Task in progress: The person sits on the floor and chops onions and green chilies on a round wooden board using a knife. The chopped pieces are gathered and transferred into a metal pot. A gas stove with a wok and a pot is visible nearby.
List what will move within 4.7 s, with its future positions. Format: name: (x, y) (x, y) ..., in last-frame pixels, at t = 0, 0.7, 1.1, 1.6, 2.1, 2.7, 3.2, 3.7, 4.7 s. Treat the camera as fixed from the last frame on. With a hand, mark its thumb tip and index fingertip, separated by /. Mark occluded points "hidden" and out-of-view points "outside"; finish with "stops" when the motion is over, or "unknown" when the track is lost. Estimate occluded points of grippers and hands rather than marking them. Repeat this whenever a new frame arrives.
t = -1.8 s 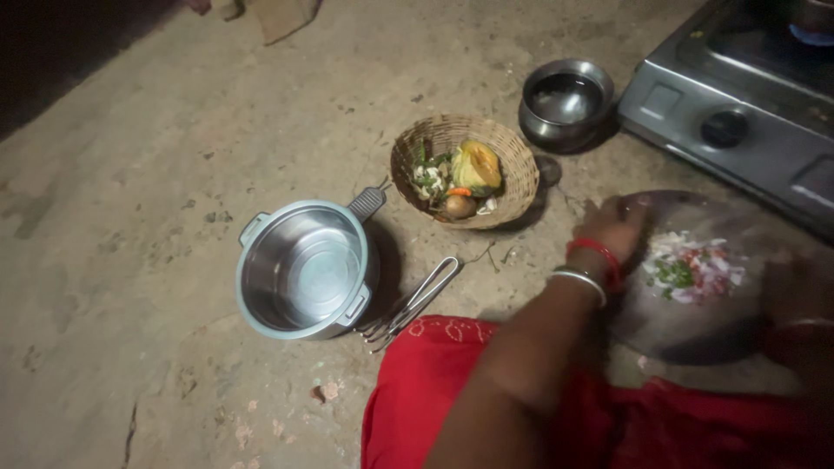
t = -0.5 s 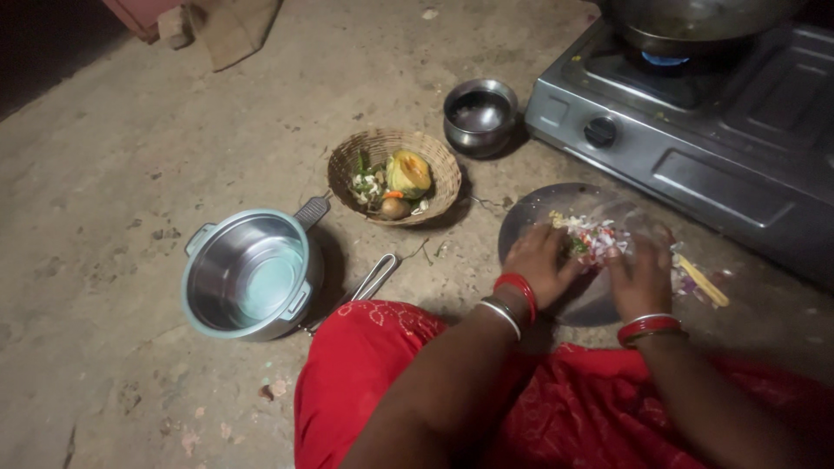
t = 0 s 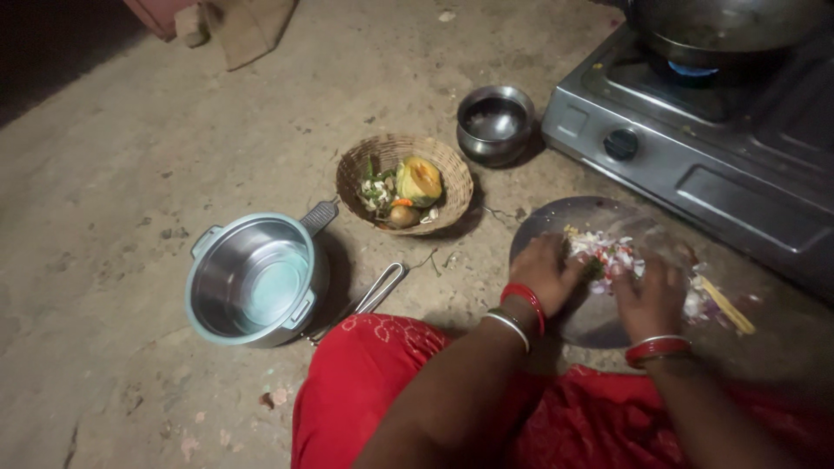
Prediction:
chopped onions and green chilies: (605, 257) (612, 245) (592, 243) (580, 235) (613, 246) outside (715, 3) stops
left hand: (584, 257)/(564, 247) (595, 230)/(586, 225) (574, 221)/(565, 220) (553, 210)/(558, 216) (544, 155)/(565, 161) outside outside (624, 105)/(653, 127) (547, 174)/(570, 183)
right hand: (616, 268)/(644, 248) (611, 258)/(624, 235) (587, 259)/(589, 233) (584, 241)/(584, 229) (632, 214)/(638, 204) outside outside (658, 132)/(644, 140) (607, 244)/(635, 215)

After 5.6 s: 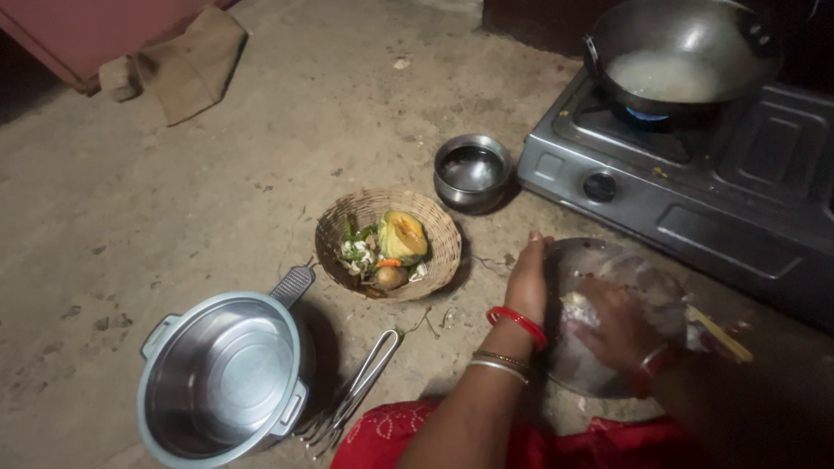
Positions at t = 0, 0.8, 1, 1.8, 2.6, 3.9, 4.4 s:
left hand: (531, 236)/(555, 238) (542, 243)/(554, 254) (540, 241)/(553, 250) outside (565, 239)/(587, 249) (538, 235)/(568, 243) (543, 240)/(566, 250)
right hand: (569, 324)/(576, 282) (578, 298)/(582, 288) (592, 281)/(605, 279) outside (597, 297)/(594, 283) (576, 322)/(576, 285) (619, 332)/(587, 316)

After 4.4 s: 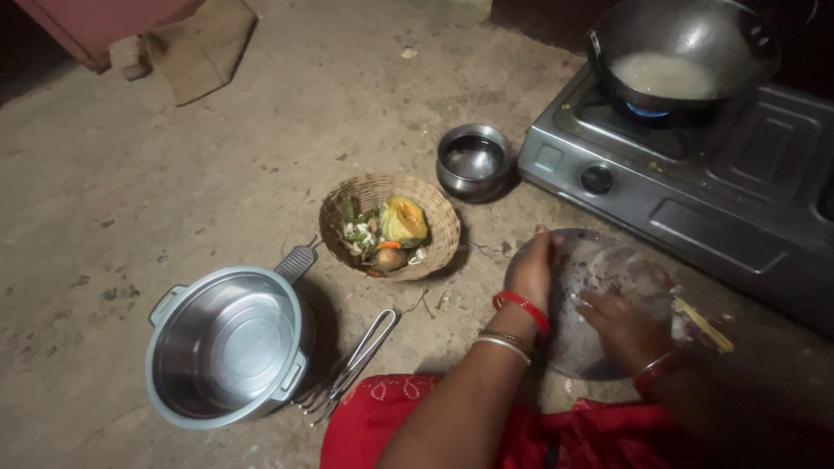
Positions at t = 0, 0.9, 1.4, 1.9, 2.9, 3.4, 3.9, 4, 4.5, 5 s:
left hand: (539, 230)/(561, 241) (541, 194)/(574, 197) (540, 206)/(566, 213) (491, 210)/(518, 214) (522, 226)/(540, 236) (548, 134)/(572, 140) (645, 112)/(635, 126) (612, 163)/(605, 190) (593, 241)/(596, 237) (566, 261)/(569, 250)
right hand: (608, 322)/(579, 306) (631, 132)/(648, 118) (602, 193)/(635, 162) (533, 312)/(552, 269) (561, 303)/(550, 294) (696, 127)/(708, 123) (622, 220)/(630, 211) (601, 266)/(604, 256) (574, 300)/(571, 293) (571, 312)/(580, 306)

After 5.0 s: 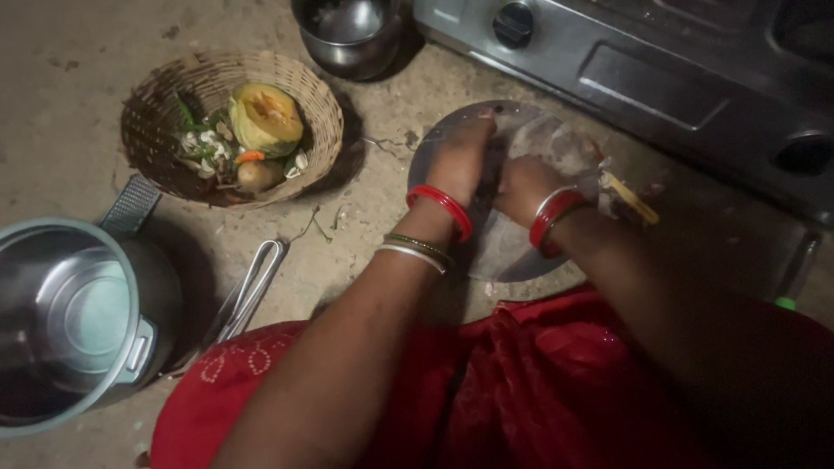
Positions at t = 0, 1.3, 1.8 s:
left hand: (486, 137)/(490, 122) (483, 98)/(486, 92) (505, 39)/(500, 43)
right hand: (494, 200)/(505, 192) outside outside

